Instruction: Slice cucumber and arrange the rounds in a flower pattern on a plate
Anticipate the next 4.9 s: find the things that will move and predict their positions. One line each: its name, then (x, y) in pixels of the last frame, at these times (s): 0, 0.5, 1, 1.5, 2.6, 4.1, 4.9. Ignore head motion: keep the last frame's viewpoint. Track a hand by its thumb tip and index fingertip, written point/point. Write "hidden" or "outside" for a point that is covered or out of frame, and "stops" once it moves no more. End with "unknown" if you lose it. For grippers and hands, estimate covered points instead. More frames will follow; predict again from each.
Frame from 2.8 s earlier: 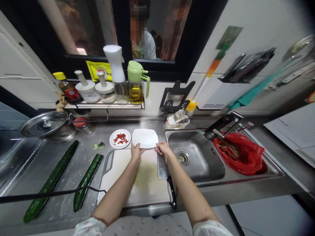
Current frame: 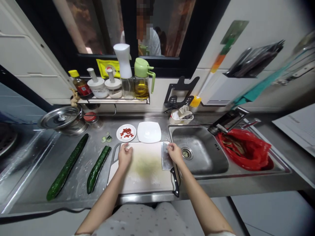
shorter trimmed cucumber: (98, 168) (98, 164) (97, 163) (120, 170) (121, 173) stops
black-handled cleaver: (169, 165) (169, 167) (168, 166) (168, 166) hidden (145, 170) (147, 175)
left hand: (131, 147)/(128, 144) (106, 156)/(101, 150) (104, 160)/(101, 151) (126, 171)/(128, 158) (136, 170)/(136, 159) (138, 168)/(141, 162) (138, 168)/(141, 162)
right hand: (168, 147)/(168, 145) (172, 168)/(175, 168) (169, 171)/(174, 170) (170, 171)/(173, 169) unknown

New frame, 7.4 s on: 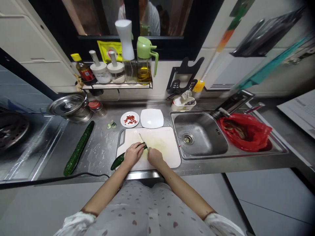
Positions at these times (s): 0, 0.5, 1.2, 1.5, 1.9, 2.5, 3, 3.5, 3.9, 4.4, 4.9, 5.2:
black-handled cleaver: (147, 148) (147, 148) (148, 150) (147, 148) (145, 145) (150, 154) (154, 154) (161, 153) (161, 150) (162, 149) stops
round cucumber slice: hidden hidden hidden hidden hidden hidden hidden (154, 148) (146, 142) (137, 137) (129, 132) (129, 131)
left hand: (143, 149)/(145, 144) (143, 148)/(145, 145) (143, 148)/(145, 144) (143, 148)/(145, 144) (143, 148)/(146, 144) (143, 148)/(145, 144) (143, 148)/(144, 144) (151, 152)/(152, 144) (151, 150)/(153, 149) (144, 142)/(145, 142) (128, 131)/(127, 131) (127, 131)/(127, 131)
right hand: (150, 152)/(149, 151) (150, 151)/(148, 149) (153, 155)/(151, 154) (151, 153)/(149, 152) (148, 149)/(146, 147) (154, 158)/(152, 157) (157, 157)/(155, 157) (162, 153)/(159, 148) (164, 151)/(160, 146) (166, 152)/(164, 149) (165, 151)/(166, 152) (165, 151)/(166, 152)

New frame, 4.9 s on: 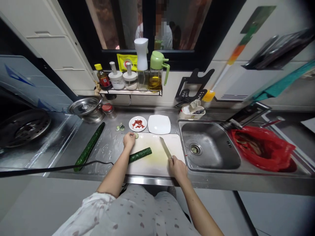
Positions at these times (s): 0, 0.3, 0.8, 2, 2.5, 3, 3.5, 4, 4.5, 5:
black-handled cleaver: (169, 155) (169, 154) (168, 155) (155, 154) (156, 156) (158, 162) (156, 157) (156, 158) (156, 160) (152, 152)
left hand: (135, 135)/(134, 135) (134, 135)/(134, 134) (137, 135)/(137, 135) (147, 155)/(151, 151) stops
right hand: (171, 159)/(172, 160) (171, 159)/(172, 160) (170, 158)/(171, 159) (157, 158)/(157, 158) (158, 161)/(158, 160) (161, 166)/(160, 166) (158, 161)/(158, 161) (158, 162)/(157, 162) (159, 164)/(158, 164) (155, 157)/(153, 156)

